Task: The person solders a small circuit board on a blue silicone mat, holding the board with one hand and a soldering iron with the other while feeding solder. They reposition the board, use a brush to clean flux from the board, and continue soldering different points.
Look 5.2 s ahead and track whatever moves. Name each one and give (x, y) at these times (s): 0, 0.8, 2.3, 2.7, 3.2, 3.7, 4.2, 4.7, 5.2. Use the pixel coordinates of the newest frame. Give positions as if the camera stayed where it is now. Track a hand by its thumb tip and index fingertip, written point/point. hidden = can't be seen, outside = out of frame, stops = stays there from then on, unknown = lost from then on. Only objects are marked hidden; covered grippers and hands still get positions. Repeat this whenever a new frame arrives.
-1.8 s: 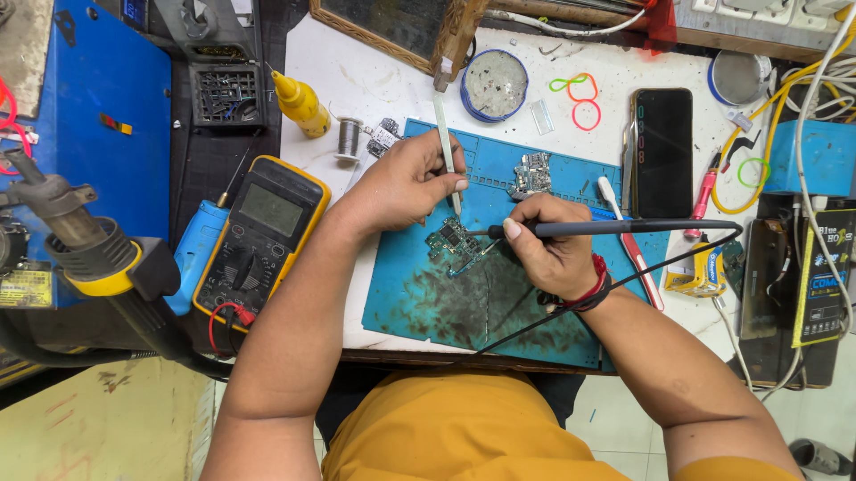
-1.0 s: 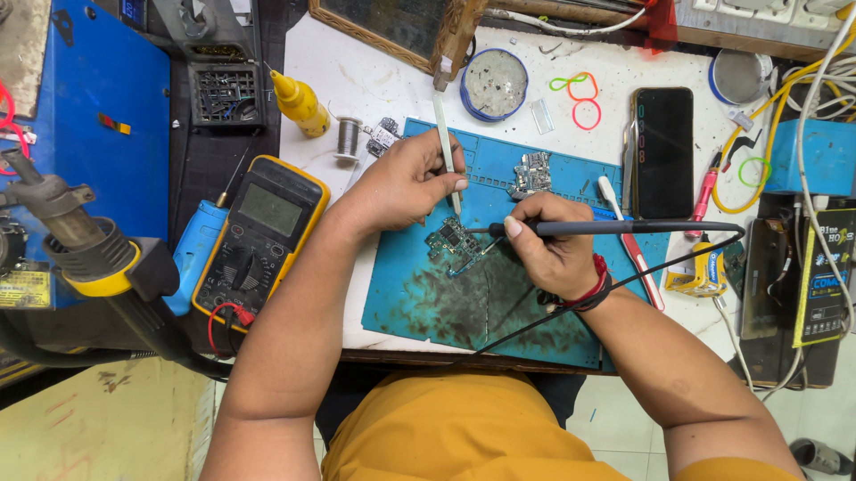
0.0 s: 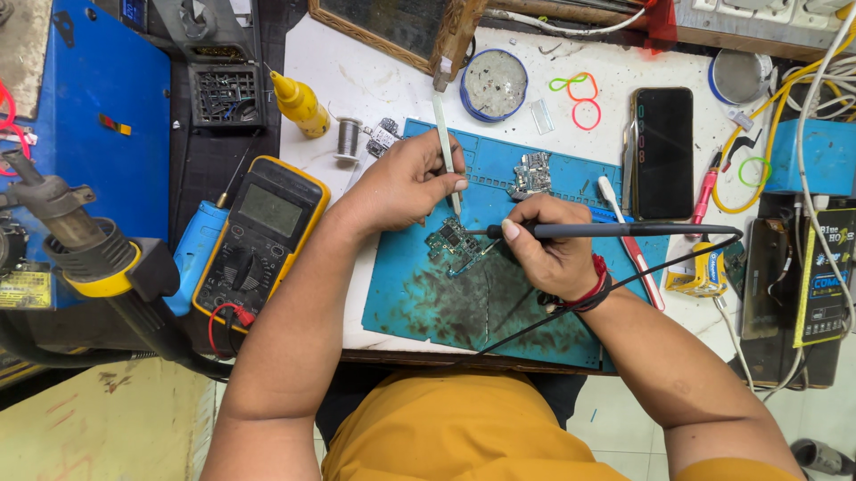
dark grey soldering iron: (601, 230) (602, 228) (602, 229) (602, 246) (598, 258) (596, 267) stops
right hand: (508, 221)/(515, 227) (510, 219)/(517, 224) (510, 220)/(516, 226) (506, 227)/(515, 231) (505, 232)/(513, 236) stops

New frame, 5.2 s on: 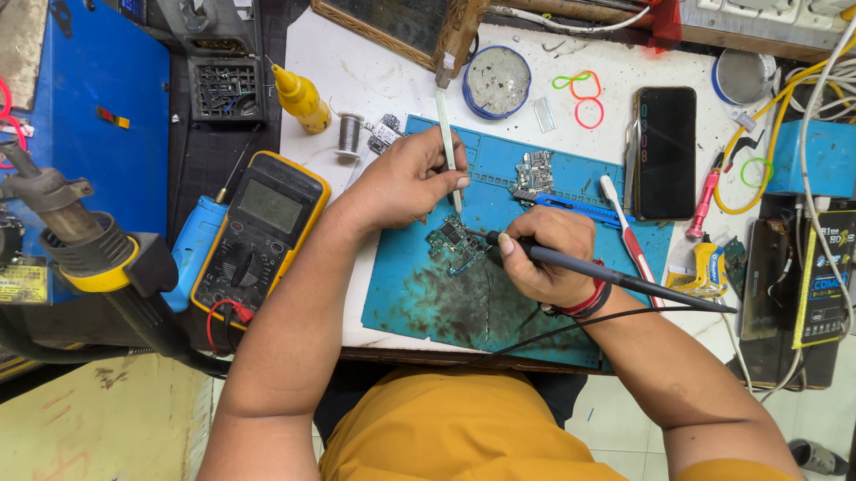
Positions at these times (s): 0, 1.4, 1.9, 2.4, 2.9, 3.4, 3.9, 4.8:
dark grey soldering iron: (597, 271) (600, 258) (579, 311) (573, 306) stops
right hand: (504, 236)/(515, 241) (535, 225)/(542, 207) (496, 255)/(505, 255) stops

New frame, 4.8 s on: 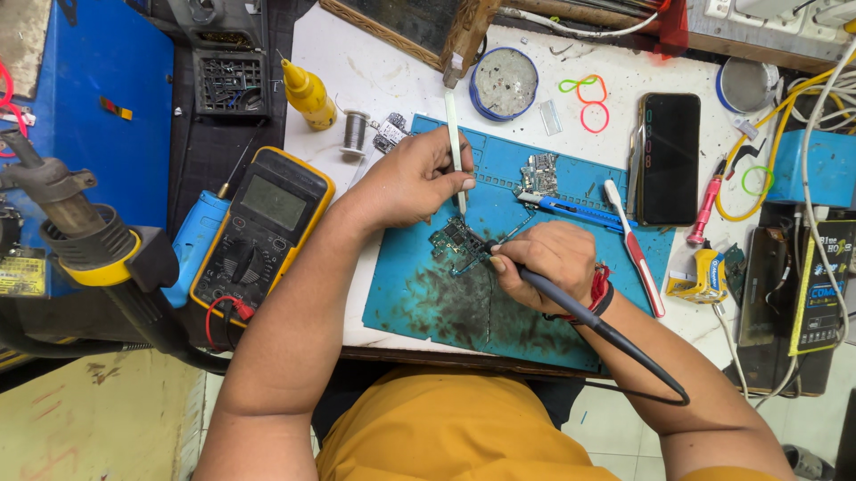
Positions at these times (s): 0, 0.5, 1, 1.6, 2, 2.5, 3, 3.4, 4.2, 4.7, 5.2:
dark grey soldering iron: (575, 307) (576, 309) (609, 282) (494, 275) (496, 307) (543, 332) (557, 352) (555, 350) (558, 341) stops
flat metal tweezers: (455, 151) (456, 152) (455, 154) (382, 184) (365, 247) (390, 257) (400, 264) (403, 263) stops
dark green circuit board with a long thin arm: (456, 242) (456, 242) (456, 242) (461, 245) (462, 273) stops
left hand: (469, 182)/(463, 169) (469, 182)/(463, 170) (470, 179)/(464, 166) (405, 187)/(391, 175) (393, 245)/(380, 237) (423, 258)/(412, 251) (427, 262)/(416, 255) (432, 263)/(423, 257) stops
right hand: (494, 253)/(504, 252) (493, 254)/(503, 253) (536, 228)/(539, 221) (449, 269)/(485, 215) (483, 296)/(467, 260) (500, 284)/(512, 261) (503, 299)/(506, 292) (498, 297)/(501, 292) stops

